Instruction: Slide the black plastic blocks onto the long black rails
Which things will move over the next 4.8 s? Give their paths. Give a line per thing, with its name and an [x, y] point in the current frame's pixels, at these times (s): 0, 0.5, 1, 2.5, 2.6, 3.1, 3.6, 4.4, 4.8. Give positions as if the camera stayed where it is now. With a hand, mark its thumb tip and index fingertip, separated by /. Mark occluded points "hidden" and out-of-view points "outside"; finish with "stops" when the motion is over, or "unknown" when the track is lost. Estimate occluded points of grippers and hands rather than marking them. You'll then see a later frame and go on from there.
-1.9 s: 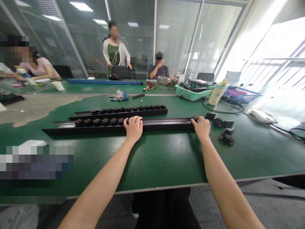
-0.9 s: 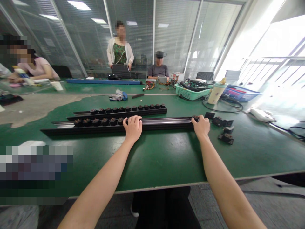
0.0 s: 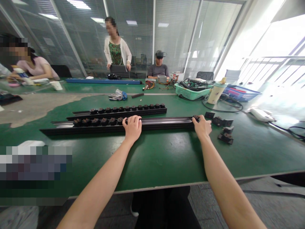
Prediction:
black plastic block: [197, 118] [198, 118] [200, 119] [201, 119] [201, 119] [203, 119] [206, 120] [210, 123] [212, 125]
right hand: [193, 118]/[198, 118] [195, 118]/[199, 118] [196, 119]/[201, 117] [196, 120]/[202, 118] [196, 120]/[203, 118] [197, 120]/[203, 118] [200, 119]/[206, 117] [206, 120]/[213, 120] [207, 119]/[216, 118]

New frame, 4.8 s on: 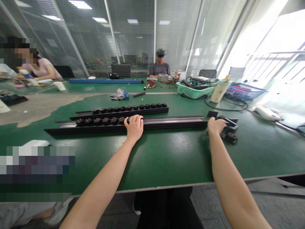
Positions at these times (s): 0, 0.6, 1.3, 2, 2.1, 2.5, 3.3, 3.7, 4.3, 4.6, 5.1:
left hand: [141, 120]/[144, 119] [141, 121]/[144, 116] [132, 119]/[133, 114] [132, 120]/[135, 119] [132, 120]/[135, 119] [132, 120]/[135, 119] [132, 119]/[135, 118] [132, 119]/[135, 118] [132, 119]/[135, 119] [132, 119]/[136, 118] [132, 121]/[134, 116]
right hand: [210, 118]/[219, 117] [159, 122]/[155, 118] [137, 122]/[138, 117] [137, 121]/[139, 119] [137, 121]/[139, 120] [139, 122]/[140, 119] stops

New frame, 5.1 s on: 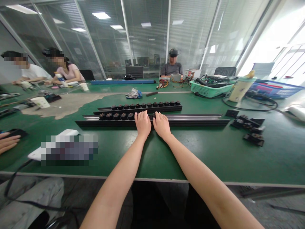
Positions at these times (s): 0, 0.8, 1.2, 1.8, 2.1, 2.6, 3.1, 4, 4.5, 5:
right hand: [155, 119]/[155, 113] [152, 116]/[154, 115] [152, 116]/[155, 115] [153, 116]/[157, 116] [154, 116]/[157, 116] [154, 117]/[157, 117] [154, 117]/[157, 117] [157, 116]/[159, 117] stops

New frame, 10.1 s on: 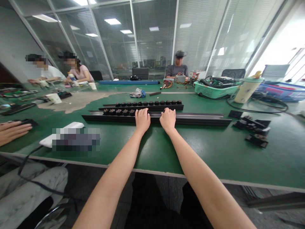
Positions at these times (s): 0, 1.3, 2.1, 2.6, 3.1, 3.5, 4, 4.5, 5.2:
black plastic block: [164, 113] [166, 113] [169, 113] [170, 113] [171, 113] [171, 113] [172, 113] [173, 114] [175, 114]
right hand: [164, 113]/[163, 111] [167, 114]/[165, 112] [169, 113]/[167, 112] [169, 113]/[168, 111] [171, 113]/[169, 112] [171, 113]/[170, 112] [173, 114]/[172, 112] [174, 114]/[172, 113] [177, 114]/[175, 112]

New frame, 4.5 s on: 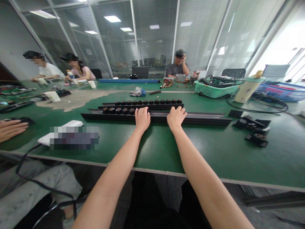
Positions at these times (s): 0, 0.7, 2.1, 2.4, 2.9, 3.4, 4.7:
black plastic block: [173, 113] [175, 113] [182, 112] [183, 113] [185, 114] [186, 113] [190, 113]
right hand: [174, 113]/[172, 112] [177, 113]/[175, 112] [182, 114]/[182, 111] [182, 114]/[180, 113] [185, 114]/[180, 111] [184, 115]/[181, 109] [186, 115]/[184, 112]

